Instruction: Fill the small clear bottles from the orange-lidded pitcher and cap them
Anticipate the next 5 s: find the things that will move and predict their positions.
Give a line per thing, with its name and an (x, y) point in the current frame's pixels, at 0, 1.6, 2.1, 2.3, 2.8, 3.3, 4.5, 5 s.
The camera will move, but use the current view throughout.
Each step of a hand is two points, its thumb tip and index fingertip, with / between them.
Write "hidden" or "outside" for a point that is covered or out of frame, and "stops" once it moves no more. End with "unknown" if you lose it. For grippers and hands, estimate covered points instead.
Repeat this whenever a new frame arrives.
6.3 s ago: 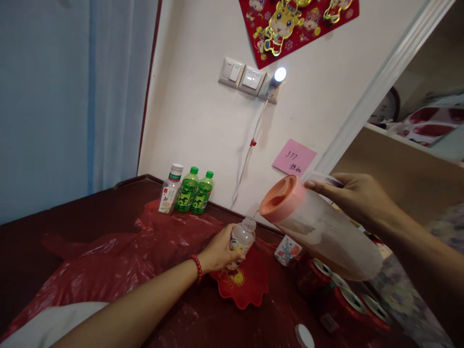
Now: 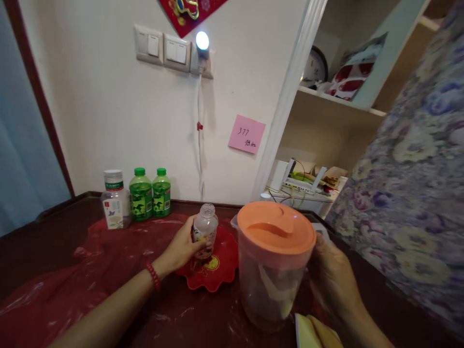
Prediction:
orange-lidded pitcher: (273, 266) hidden (268, 255) stops
white bottle cap: hidden hidden hidden hidden (220, 200) (211, 209) (209, 213) (210, 209)
left hand: (210, 241)/(206, 218) (213, 233)/(203, 215) (210, 239)/(206, 217) (208, 243)/(207, 219) (206, 250)/(205, 222) stops

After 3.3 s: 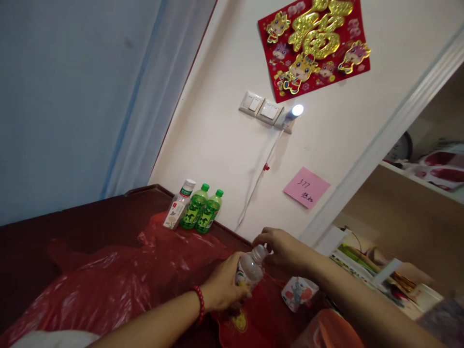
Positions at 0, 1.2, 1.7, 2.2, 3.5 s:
right hand: (269, 261)/(253, 252) (265, 265)/(252, 241) (272, 259)/(254, 254) stops

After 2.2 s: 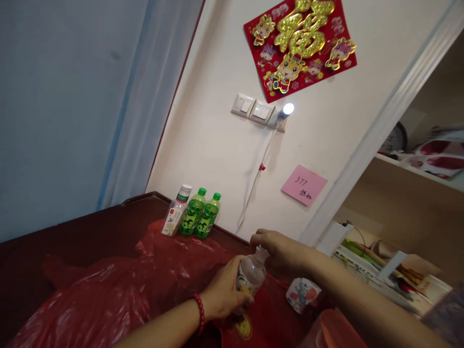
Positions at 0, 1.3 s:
right hand: (274, 262)/(255, 256) (261, 264)/(257, 255)

